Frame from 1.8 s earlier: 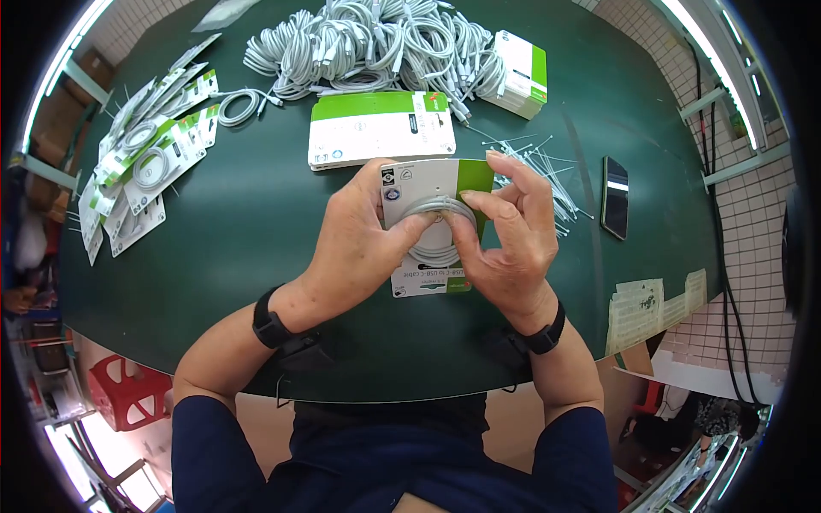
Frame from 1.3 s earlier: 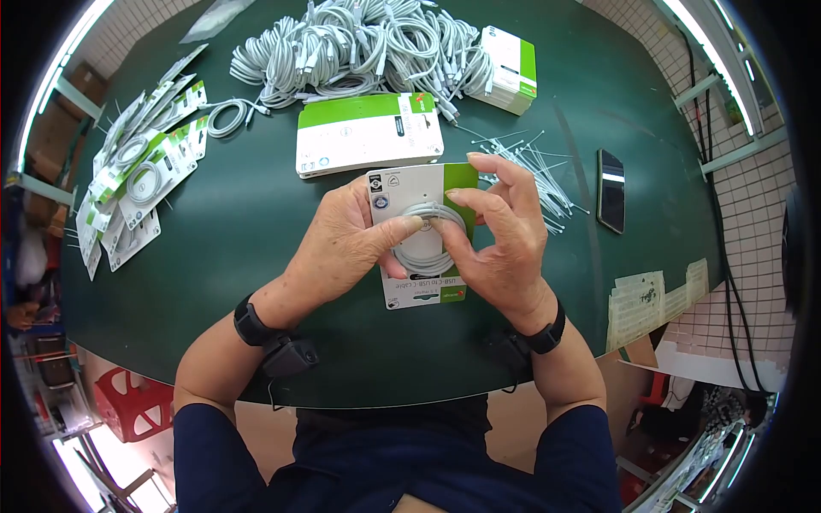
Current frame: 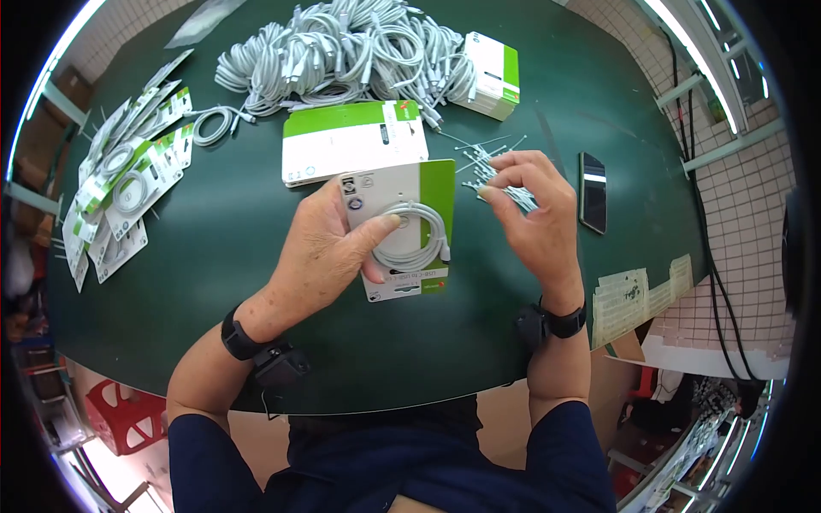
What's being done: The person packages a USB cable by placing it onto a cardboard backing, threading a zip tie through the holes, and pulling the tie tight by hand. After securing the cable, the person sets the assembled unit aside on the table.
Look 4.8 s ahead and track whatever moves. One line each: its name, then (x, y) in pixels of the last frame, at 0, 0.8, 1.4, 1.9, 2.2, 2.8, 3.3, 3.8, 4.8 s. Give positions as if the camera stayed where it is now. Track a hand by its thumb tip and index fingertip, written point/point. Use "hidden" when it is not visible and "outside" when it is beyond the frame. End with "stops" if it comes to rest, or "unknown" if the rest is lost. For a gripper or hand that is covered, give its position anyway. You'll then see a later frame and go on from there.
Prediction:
green and white cardboard backing card: (402, 232) (408, 207) (411, 210) (415, 217) (433, 240) (430, 239) (418, 225) (385, 195) (385, 199)
coiled white USB cable: (410, 237) (420, 232) (421, 234) (423, 237) (435, 252) hidden hidden hidden hidden
white zip tie: hidden hidden hidden hidden hidden (516, 195) (518, 194) (496, 226) (462, 269)
left hand: (394, 219)/(389, 193) (399, 231)/(391, 204) (403, 235)/(395, 208) (404, 240)/(397, 213) (415, 262)/(413, 236) (423, 282)/(430, 247) (416, 265)/(418, 234) (383, 232)/(383, 218) (386, 238)/(387, 222)
right hand: (486, 196)/(500, 187) (506, 204)/(513, 204) (502, 212)/(512, 210) (505, 206)/(512, 201) (514, 185)/(517, 186) (501, 187)/(503, 185) (498, 189)/(502, 181) (489, 237)/(506, 239) (447, 273)/(463, 263)

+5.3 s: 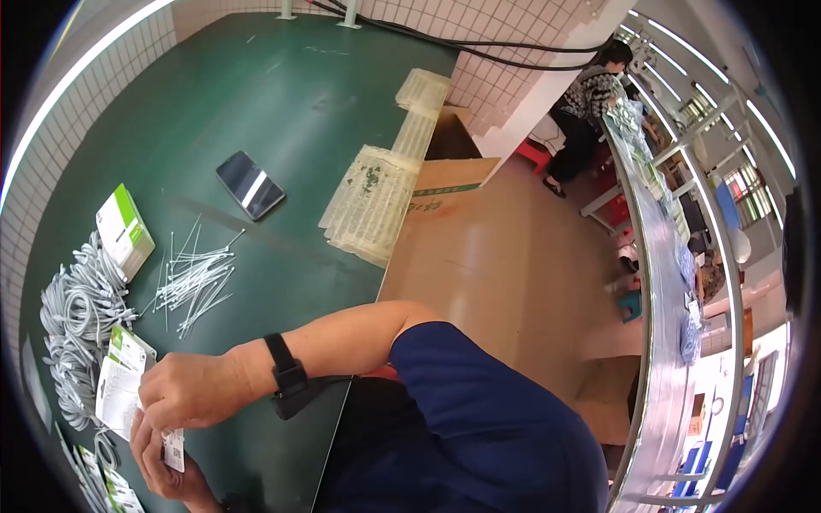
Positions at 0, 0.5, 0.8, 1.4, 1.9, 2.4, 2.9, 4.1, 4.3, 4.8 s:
green and white cardboard backing card: (139, 413) (131, 401) (128, 402) (150, 430) (178, 425) (185, 424) (170, 425) (140, 419) stops
coiled white USB cable: hidden hidden hidden hidden (195, 442) (196, 434) (175, 428) (152, 422) (149, 422) (153, 411)
left hand: (164, 431)/(155, 431) (159, 430)/(150, 426) (156, 427)/(150, 425) (167, 428)/(154, 435) (178, 429)/(171, 428) (168, 417)/(165, 411) (138, 415)/(133, 396) (149, 440)/(127, 413) (145, 438)/(122, 412) (137, 435)/(121, 408)
right hand: (170, 430)/(170, 421) (167, 432)/(172, 421) (166, 431)/(172, 420) (162, 414)/(154, 417) (156, 397)/(162, 401) (157, 391)/(167, 395) (138, 351)/(136, 348) (159, 402)/(157, 403) (157, 401)/(158, 405) (161, 409)/(148, 406)

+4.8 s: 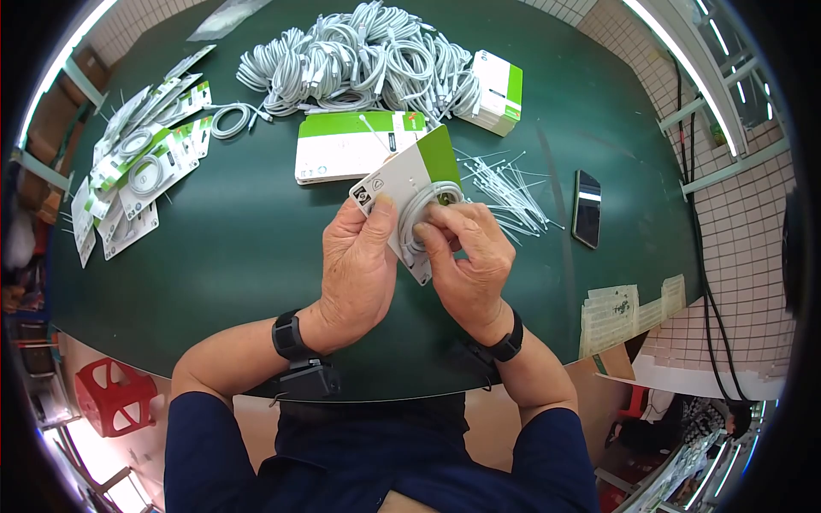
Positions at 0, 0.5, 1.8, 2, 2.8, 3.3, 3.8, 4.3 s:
green and white cardboard backing card: (416, 203) (419, 204) (421, 197) (423, 195) (419, 216) (414, 233) stops
coiled white USB cable: (430, 218) (433, 222) (430, 222) (430, 220) (425, 220) (417, 233) stops
white zip tie: hidden hidden hidden hidden (431, 218) (424, 235) (419, 257) (419, 259)
left hand: (383, 199)/(396, 163) (385, 212)/(404, 179) (401, 215)/(413, 175) (403, 211)/(416, 172) (416, 208)/(413, 180) (415, 212)/(397, 170) (420, 224)/(410, 188) (419, 218)/(411, 187)
right hand: (425, 223)/(432, 209) (432, 220)/(442, 207) (436, 212)/(440, 216) (434, 212)/(440, 220) (434, 221)/(434, 231) (427, 253)/(434, 260) (425, 282)/(432, 281) (449, 230)/(460, 213)

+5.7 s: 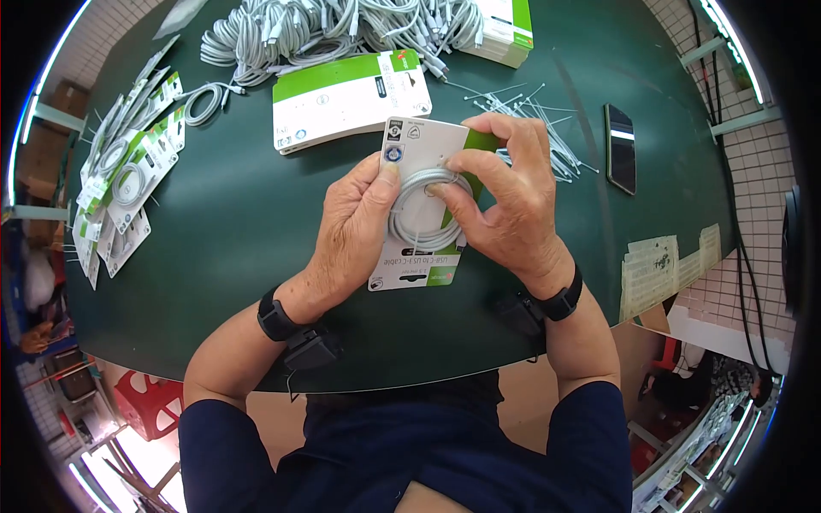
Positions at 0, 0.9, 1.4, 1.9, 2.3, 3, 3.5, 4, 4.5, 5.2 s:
green and white cardboard backing card: (428, 205) (431, 211) (435, 211) (444, 194) (442, 192) (446, 189) (451, 199) (447, 206) (443, 205) (426, 196)
coiled white USB cable: (430, 209) (436, 206) (440, 203) (450, 192) (447, 189) (448, 187) (455, 197) (454, 205) (448, 203) (429, 189)
white zip tie: (417, 231) (424, 227) (418, 225) (426, 219) (420, 218) (427, 218) (432, 218) (438, 229) (431, 224) (418, 213)
left hand: (396, 172)/(422, 161) (397, 173)/(425, 172) (409, 177)/(430, 161) (446, 247)/(450, 218) (447, 238)/(442, 215) (450, 243)/(454, 210) (400, 153)/(408, 129) (440, 185)/(449, 161) (431, 182)/(441, 165) (412, 163)/(424, 146)
right hand: (448, 186)/(461, 163) (452, 177)/(473, 160) (450, 176)/(478, 158) (462, 173)/(488, 155) (458, 173)/(483, 152) (461, 165)/(485, 146) (461, 178)/(489, 153) (457, 189)/(482, 162) (451, 186)/(468, 153) (438, 213)/(422, 207)

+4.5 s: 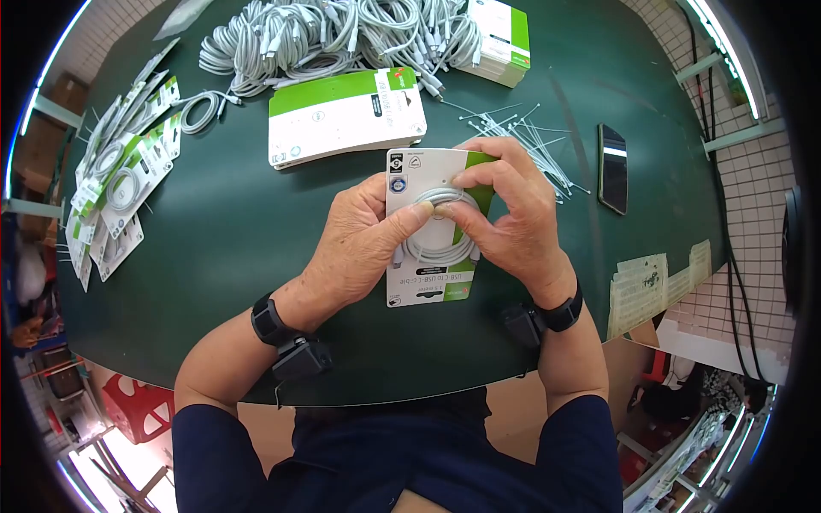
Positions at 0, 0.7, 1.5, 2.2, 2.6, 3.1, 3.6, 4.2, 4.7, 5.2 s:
green and white cardboard backing card: (435, 228) (418, 219) (420, 211) (426, 220) (430, 231) (430, 228) stops
coiled white USB cable: (440, 227) (421, 212) (427, 210) (428, 217) (435, 230) stops
white zip tie: (422, 248) (410, 236) (437, 238) (462, 220) (463, 182) (444, 213) (441, 216) (442, 216) (437, 210) (442, 215)
left hand: (424, 205)/(434, 188) (405, 186)/(418, 169) (408, 187)/(419, 165) (414, 191)/(422, 163) (424, 205)/(429, 177) stops
right hand: (443, 209)/(461, 178) (429, 236)/(414, 230) (432, 224)/(439, 221) (439, 213)/(455, 209) (457, 186)/(468, 175) (453, 217)/(445, 209) (451, 221)/(442, 207) (446, 213)/(447, 204) stops

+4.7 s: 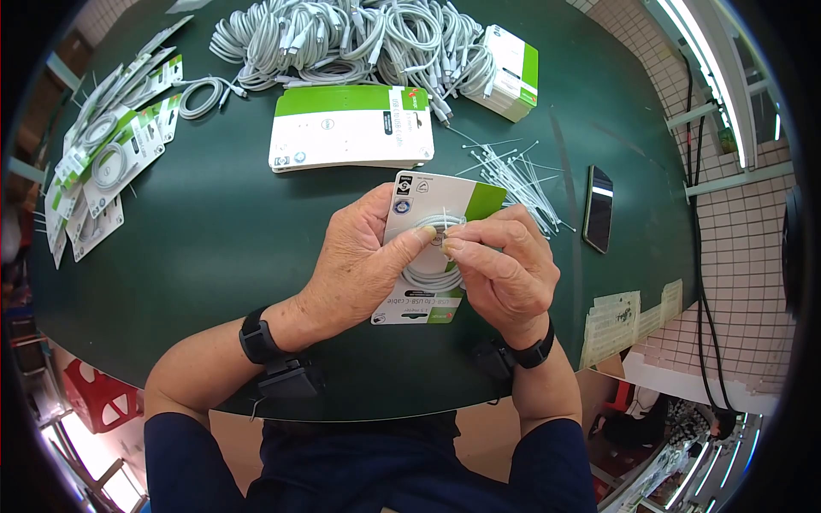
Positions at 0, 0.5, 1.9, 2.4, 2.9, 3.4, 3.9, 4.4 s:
green and white cardboard backing card: (432, 249) (433, 249) (399, 254) (412, 255) (406, 246) (453, 297) (427, 253) (437, 239)
coiled white USB cable: (435, 253) (436, 253) (396, 253) (408, 254) (403, 247) (452, 307) (431, 249) (440, 238)
white zip tie: (446, 239) (450, 244) hidden hidden hidden hidden (436, 212) (441, 202)
left hand: (431, 230)/(435, 202) (431, 228)/(435, 202) (408, 206)/(406, 174) (410, 220)/(414, 174) (404, 217)/(407, 177) (462, 270)/(455, 240) (432, 207)/(427, 182) (439, 215)/(423, 149)
right hand: (449, 245)/(454, 240) (453, 242)/(459, 239) (453, 245)/(463, 230) (484, 236)/(473, 226) (472, 229)/(467, 217) (474, 209)/(481, 215) (493, 196)/(480, 179) (464, 217)/(450, 199)

